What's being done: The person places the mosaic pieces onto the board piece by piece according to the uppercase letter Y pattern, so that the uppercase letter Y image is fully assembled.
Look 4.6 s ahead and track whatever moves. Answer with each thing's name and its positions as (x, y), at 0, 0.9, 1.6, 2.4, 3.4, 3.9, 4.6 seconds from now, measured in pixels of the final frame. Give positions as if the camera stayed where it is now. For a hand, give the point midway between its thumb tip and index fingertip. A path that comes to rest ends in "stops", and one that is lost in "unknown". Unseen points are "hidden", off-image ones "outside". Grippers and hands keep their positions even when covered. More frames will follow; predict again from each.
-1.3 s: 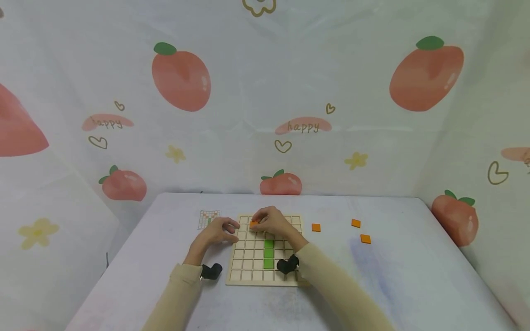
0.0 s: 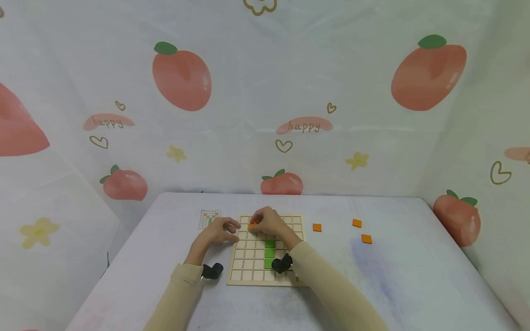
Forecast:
orange square mosaic tile: (317, 227) (317, 227) (317, 227) (317, 227) (314, 228) (304, 229) (288, 234)
right hand: (247, 228) (273, 223) (302, 229) (314, 229) (311, 231) (301, 233) (284, 238)

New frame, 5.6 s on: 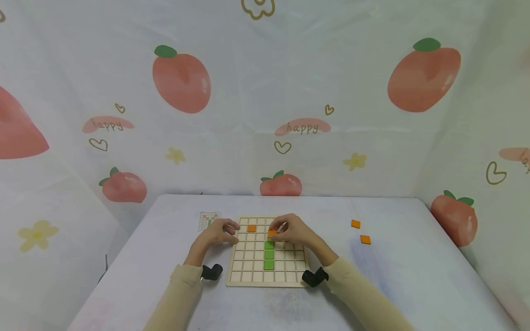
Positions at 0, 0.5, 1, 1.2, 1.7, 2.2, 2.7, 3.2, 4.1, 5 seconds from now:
orange square mosaic tile: (272, 234) (265, 234) (262, 235) stops
right hand: (268, 237) (259, 238) (256, 238) (256, 238) (254, 238) (254, 239) (258, 236) (274, 235) (313, 239) (355, 236)

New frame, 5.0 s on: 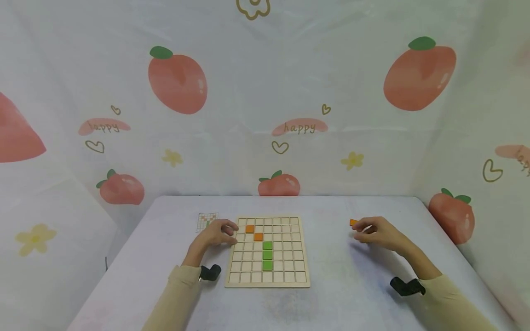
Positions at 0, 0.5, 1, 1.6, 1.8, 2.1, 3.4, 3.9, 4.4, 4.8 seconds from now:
orange square mosaic tile: (363, 238) (363, 238) (363, 238) (363, 238) (360, 238) (352, 237) (310, 233) (295, 231) (286, 231) (281, 233)
right hand: (353, 235) (363, 241) (362, 243) (362, 243) (359, 243) (351, 242) (308, 238) (292, 235) (281, 235) (276, 235)

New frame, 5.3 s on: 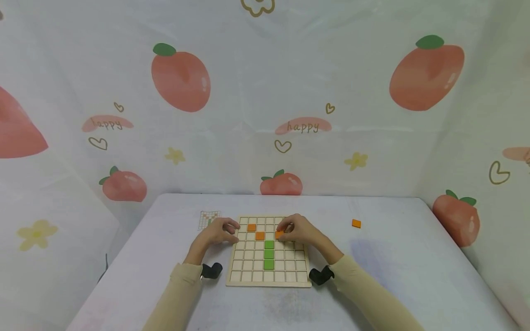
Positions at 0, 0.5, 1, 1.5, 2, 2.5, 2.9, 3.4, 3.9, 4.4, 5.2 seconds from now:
orange square mosaic tile: (356, 223) (356, 223) (356, 223) (356, 223) (356, 223) (356, 223) (356, 223) (356, 223) (356, 224) (357, 223) (346, 227)
right hand: (275, 237) (275, 238) (275, 238) (287, 234) (320, 231) (341, 228) (350, 223) (353, 226) (353, 228) (354, 227) (343, 231)

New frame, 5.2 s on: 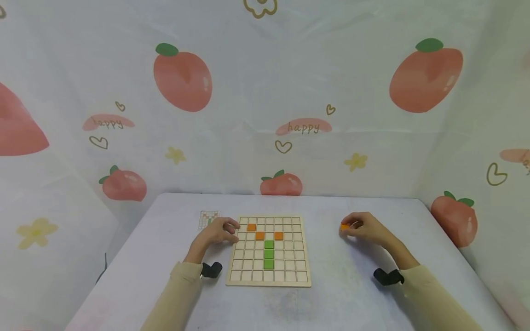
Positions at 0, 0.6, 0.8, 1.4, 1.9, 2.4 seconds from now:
orange square mosaic tile: (345, 227) (329, 229) (321, 230) (299, 228) (289, 227) (287, 227)
right hand: (342, 231) (327, 234) (319, 234) (296, 231) (284, 229) (283, 229)

